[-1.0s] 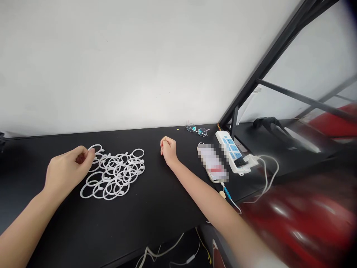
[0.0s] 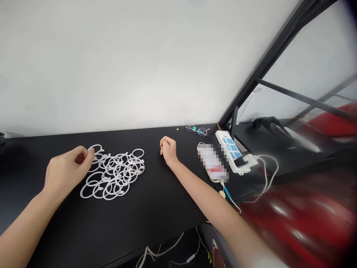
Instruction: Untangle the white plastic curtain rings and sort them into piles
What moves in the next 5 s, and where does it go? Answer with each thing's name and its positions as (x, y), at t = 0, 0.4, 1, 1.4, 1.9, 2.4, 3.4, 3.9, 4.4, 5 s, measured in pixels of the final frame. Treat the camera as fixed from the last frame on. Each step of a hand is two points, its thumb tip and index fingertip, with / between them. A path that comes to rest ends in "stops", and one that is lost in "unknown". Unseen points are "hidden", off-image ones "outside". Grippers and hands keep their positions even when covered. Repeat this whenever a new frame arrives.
pile of white curtain rings: (114, 175) (114, 175) (114, 175) (114, 175) (114, 175) (114, 175) (114, 173) (117, 174) (113, 180) (100, 189)
left hand: (92, 152)/(83, 163) (93, 152)/(84, 162) (92, 152)/(84, 162) (91, 152)/(84, 162) (91, 154)/(91, 150) (101, 158)/(103, 156) (109, 167)/(119, 156) (122, 164)/(125, 150) (119, 170)/(124, 152) (123, 165)/(123, 152)
right hand: (163, 144)/(162, 147) (163, 144)/(162, 147) (163, 144)/(162, 147) (164, 144)/(162, 147) (163, 144)/(161, 146) (161, 144)/(158, 146) (133, 167)/(133, 156) (146, 158)/(141, 154) (148, 150)/(150, 150) (144, 153)/(147, 149)

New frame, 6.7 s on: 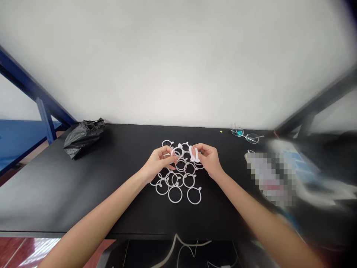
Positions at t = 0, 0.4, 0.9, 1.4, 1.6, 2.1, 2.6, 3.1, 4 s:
small bunch of white curtain rings: (194, 155) (188, 159) (185, 160) (182, 158) (179, 154) (166, 153) (164, 151) (171, 153) (182, 165)
left hand: (180, 157)/(174, 158) (183, 160)/(179, 161) (188, 170)/(185, 168) (186, 165)/(175, 162) (183, 161)/(173, 159) (170, 144)/(168, 143) (165, 139)/(170, 139) (165, 139)/(177, 140) (194, 183)/(196, 196)
right hand: (190, 150)/(192, 153) (184, 157)/(189, 161) (184, 161)/(193, 171) (183, 156)/(185, 163) (183, 157)/(182, 155) (180, 171)/(180, 169) (183, 162)/(184, 166) (187, 154)/(184, 153) (180, 166)/(172, 164)

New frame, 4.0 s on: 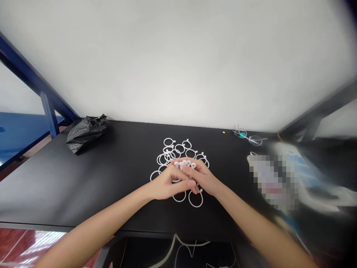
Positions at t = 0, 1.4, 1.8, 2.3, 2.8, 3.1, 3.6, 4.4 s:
small bunch of white curtain rings: (185, 165) (183, 166) (180, 166) (177, 169) (176, 173) (175, 171) (172, 161) (140, 145)
left hand: (196, 183)/(198, 196) (178, 164)/(185, 155) (179, 166)/(190, 156) (180, 167)/(185, 161) (179, 171)/(192, 157) (178, 173)/(189, 163) (166, 161)/(169, 167) (148, 149)/(147, 140)
right hand: (182, 165)/(174, 163) (179, 171)/(178, 168) (184, 160)/(177, 172) (174, 185)/(173, 180) (176, 169)/(171, 183) (173, 181)/(173, 188) (180, 168)/(176, 163) (177, 193)/(176, 182)

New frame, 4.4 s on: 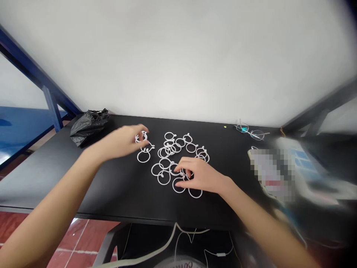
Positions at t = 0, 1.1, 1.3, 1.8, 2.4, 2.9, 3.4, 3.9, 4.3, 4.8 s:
large bunch of white curtain rings: hidden (192, 166) (193, 166) (198, 161) (200, 174) (195, 180) (185, 166) (183, 160) (179, 161) (178, 161)
white curtain ring: (196, 191) (196, 191) (196, 191) (196, 191) (196, 191) (195, 181) hidden hidden hidden hidden
left hand: (149, 142)/(148, 134) (158, 165)/(162, 164) (160, 159)/(164, 161) (153, 158)/(159, 158) (172, 151)/(180, 146) (168, 152)/(179, 143) (181, 154)/(185, 149) (185, 161)/(185, 150) (188, 167)/(185, 151) (185, 160)/(185, 155)
right hand: (177, 185)/(176, 174) (191, 162)/(191, 165) (194, 165)/(192, 164) (197, 157)/(198, 157) (205, 172)/(202, 171) (200, 175)/(196, 175) (184, 166)/(184, 161) (188, 160)/(188, 152) (183, 162)/(183, 158) (181, 161)/(183, 169)

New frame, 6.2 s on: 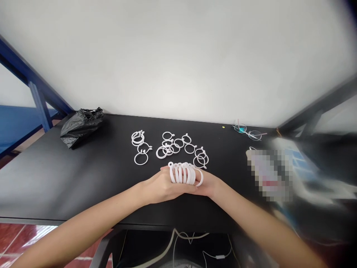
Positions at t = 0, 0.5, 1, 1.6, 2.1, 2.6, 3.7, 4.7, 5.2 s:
large bunch of white curtain rings: (184, 173) (187, 164) (194, 156) (183, 158) (181, 156) (180, 159) (169, 154) (181, 163) (178, 161)
left hand: (189, 188)/(198, 187) (187, 177)/(191, 183) (191, 175)/(186, 147) (177, 161)/(186, 141) (177, 159)/(187, 142) (174, 161)/(187, 141) (172, 150)/(180, 136) (179, 160)/(187, 142) (175, 158)/(187, 141)

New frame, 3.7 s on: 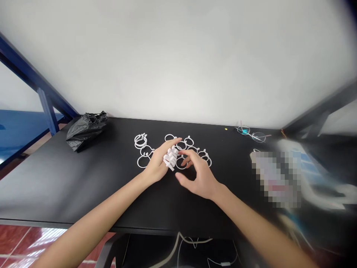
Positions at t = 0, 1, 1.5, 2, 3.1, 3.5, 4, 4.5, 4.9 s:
large bunch of white curtain rings: (171, 158) (184, 166) (180, 164) (181, 162) (180, 159) (174, 160) (171, 165) (170, 169) (167, 167)
left hand: (175, 154)/(182, 140) (182, 164)/(189, 145) (178, 161)/(190, 144) (179, 159)/(189, 143) (172, 161)/(186, 144) (176, 157)/(187, 148) (182, 169)/(188, 147) (177, 167)/(175, 167) (177, 168)/(174, 168)
right hand: (178, 172)/(178, 154) (181, 167)/(178, 149) (178, 163)/(173, 150) (181, 161)/(179, 147) (180, 162)/(177, 161) (183, 163)/(181, 154) (177, 169)/(178, 166) (175, 169)/(174, 175) (175, 172)/(174, 181)

